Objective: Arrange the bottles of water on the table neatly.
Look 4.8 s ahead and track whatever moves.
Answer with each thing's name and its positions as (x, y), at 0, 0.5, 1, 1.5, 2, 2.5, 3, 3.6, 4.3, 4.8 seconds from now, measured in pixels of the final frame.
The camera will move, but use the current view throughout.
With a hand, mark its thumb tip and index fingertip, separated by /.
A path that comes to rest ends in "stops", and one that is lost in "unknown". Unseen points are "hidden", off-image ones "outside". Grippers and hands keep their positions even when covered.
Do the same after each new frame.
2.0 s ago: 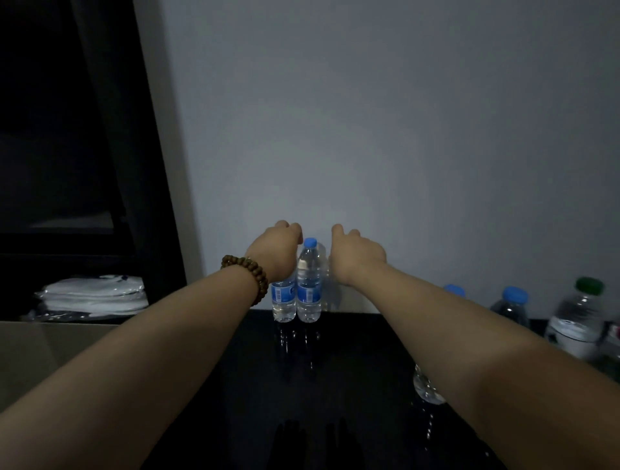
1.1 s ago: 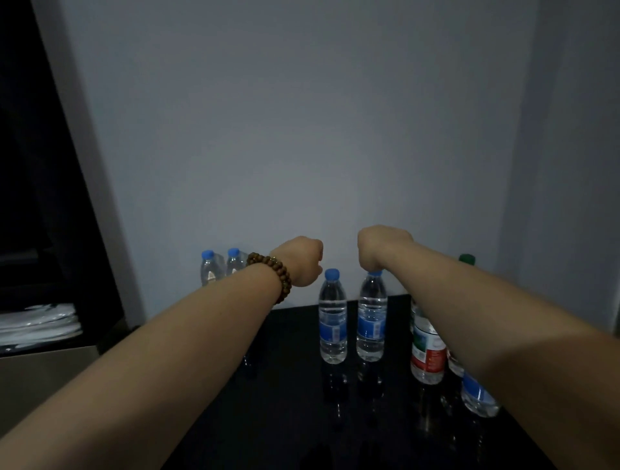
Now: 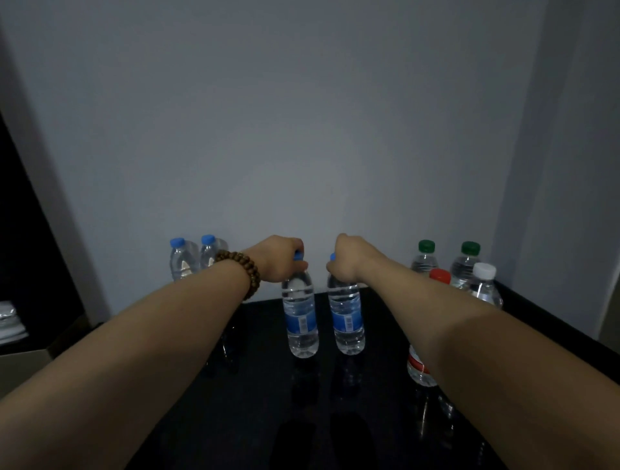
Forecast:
tall blue-capped water bottle: (300, 308) (250, 282) (237, 275) (236, 273) (236, 249) stops
tall blue-capped water bottle: (346, 306) (293, 283) (267, 276) (269, 273) (268, 289) stops
green-capped water bottle: (424, 262) (424, 262) (424, 262) (424, 262) (424, 262) (424, 262) (424, 262) (424, 262) (427, 263) (410, 275)
green-capped water bottle: (466, 264) (466, 264) (466, 264) (466, 264) (466, 264) (466, 264) hidden hidden (467, 266) (457, 275)
left hand: (306, 263)/(299, 257) (252, 246)/(249, 244) (236, 241)/(236, 237) (238, 238)/(227, 232) (228, 230)/(217, 220) (267, 252)/(260, 247) (352, 285)/(333, 283) (420, 279)/(400, 274) (435, 243)/(416, 229) (422, 241)/(407, 240)
right hand: (330, 262)/(340, 251) (287, 245)/(293, 236) (259, 243)/(266, 230) (263, 247)/(268, 226) (265, 244)/(267, 227) (317, 251)/(317, 253) (421, 271)/(423, 270) (513, 270)/(512, 270) (470, 243)/(472, 241) (459, 246)/(467, 249)

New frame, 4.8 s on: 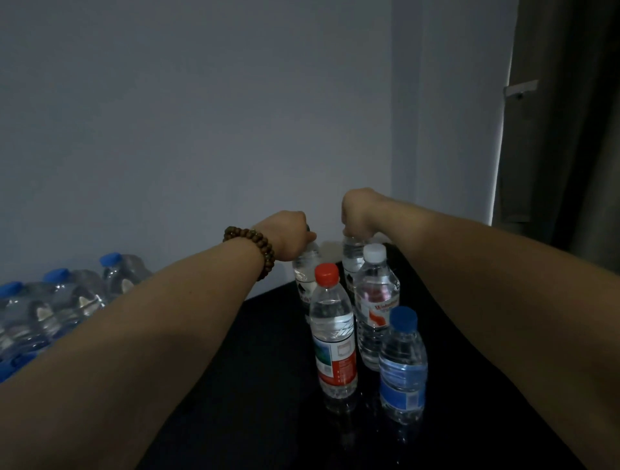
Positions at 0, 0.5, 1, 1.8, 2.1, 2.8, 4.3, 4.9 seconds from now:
green-capped water bottle: (307, 271) (228, 281) (182, 290) (175, 296) (173, 295) (161, 314) stops
green-capped water bottle: (354, 262) (274, 270) (216, 281) (195, 286) (193, 285) (176, 298) stops
white-capped water bottle: (376, 302) (376, 302) (376, 302) (376, 302) (376, 302) (376, 302) (376, 315) (370, 314)
left hand: (312, 229)/(297, 231) (223, 223)/(216, 222) (165, 244)/(166, 240) (155, 251)/(146, 243) (147, 255)/(137, 242) (152, 266)/(157, 251) (341, 272)/(320, 263) (328, 274)/(312, 264)
right hand: (351, 227)/(359, 229) (272, 212)/(279, 217) (211, 235)/(215, 236) (189, 249)/(185, 234) (185, 260)/(187, 234) (245, 229)/(242, 237) (375, 263)/(379, 263) (360, 261)/(364, 254)

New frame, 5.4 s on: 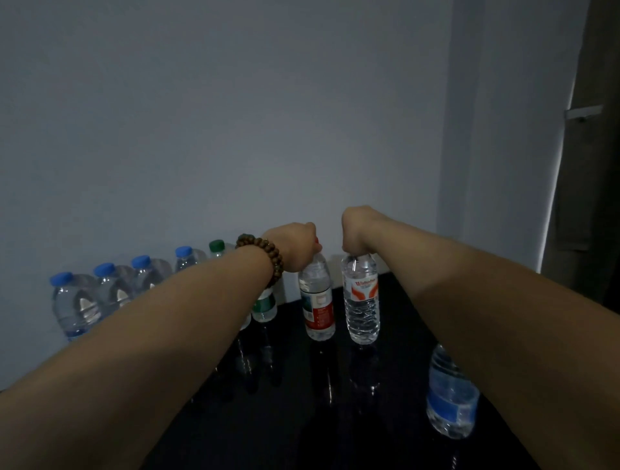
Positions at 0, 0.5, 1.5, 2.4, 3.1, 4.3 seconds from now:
red-capped water bottle: (316, 294) (286, 276) (283, 272) stops
white-capped water bottle: (361, 295) (313, 270) (306, 262) stops
small blue-capped water bottle: (452, 392) (452, 392) (452, 392) (458, 384) (428, 364) (339, 280)
left hand: (315, 245)/(306, 241) (285, 232)/(277, 232) (283, 235)/(280, 219) (445, 420)/(411, 373) (443, 399)/(408, 369) (349, 301)/(330, 295)
right hand: (352, 249)/(357, 241) (300, 232)/(307, 229) (327, 231)/(328, 231) (450, 327)/(463, 293) (413, 320)/(419, 311) (333, 255)/(338, 244)

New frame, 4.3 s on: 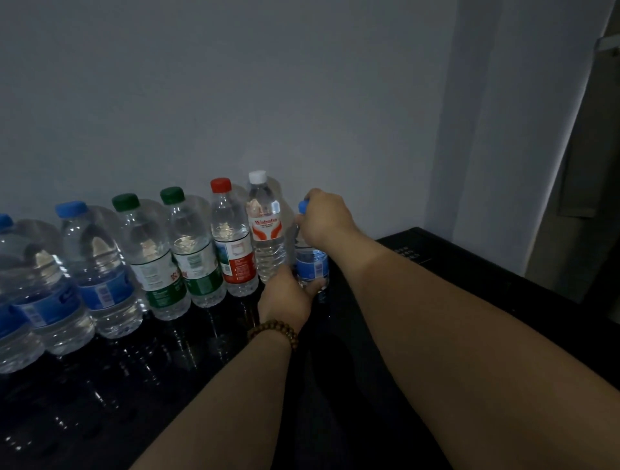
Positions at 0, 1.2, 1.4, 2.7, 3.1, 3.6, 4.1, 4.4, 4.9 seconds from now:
small blue-capped water bottle: (310, 252) (302, 239) stops
left hand: (322, 278)/(298, 270) (304, 280)/(305, 281) (301, 282)/(303, 279) (293, 281)/(302, 278) (150, 331)/(150, 333) outside outside outside outside
right hand: (301, 218)/(309, 204) (327, 276)/(318, 273) (326, 281)/(313, 275) (321, 285)/(308, 278) (243, 299)/(249, 314) outside outside/(23, 367) outside/(23, 366) outside/(33, 364)

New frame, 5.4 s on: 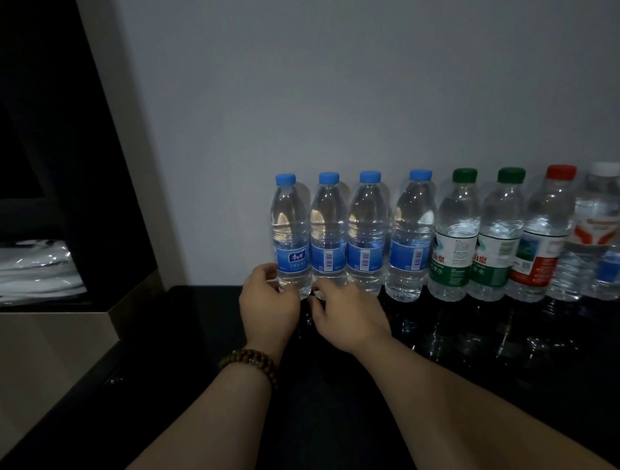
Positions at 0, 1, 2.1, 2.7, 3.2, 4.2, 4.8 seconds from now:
left hand: (292, 281)/(277, 264) (287, 285)/(279, 266) (326, 291)/(320, 276) (324, 299)/(326, 289) (320, 299)/(322, 288) (318, 293)/(324, 275) (321, 293)/(328, 274)
right hand: (309, 297)/(314, 288) (314, 297)/(304, 267) (353, 296)/(353, 299) (348, 302)/(347, 304) (348, 304)/(339, 303) (348, 301)/(338, 288) (345, 302)/(334, 275)

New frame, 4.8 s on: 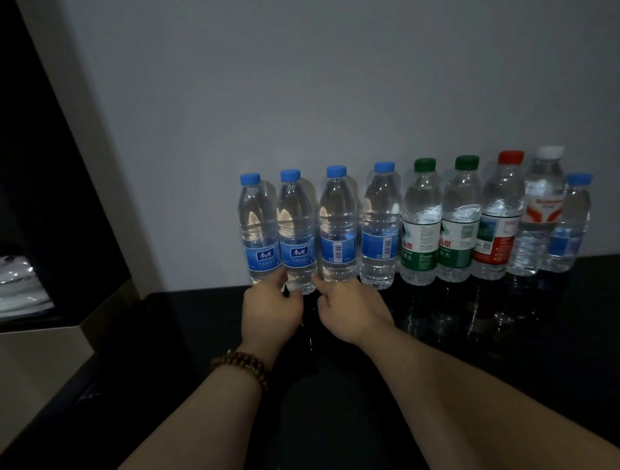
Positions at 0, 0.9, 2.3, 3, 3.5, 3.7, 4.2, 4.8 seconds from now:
left hand: (298, 288)/(303, 269) (280, 276)/(265, 275) (272, 281)/(250, 270) (268, 282)/(261, 280) (347, 308)/(342, 306) (342, 300)/(339, 288) (362, 306)/(341, 265) (368, 308)/(333, 261)
right hand: (322, 294)/(310, 269) (318, 288)/(320, 290) (304, 293)/(298, 281) (304, 294)/(298, 282) (368, 303)/(371, 300) (369, 295)/(367, 288) (361, 298)/(356, 266) (362, 303)/(346, 273)

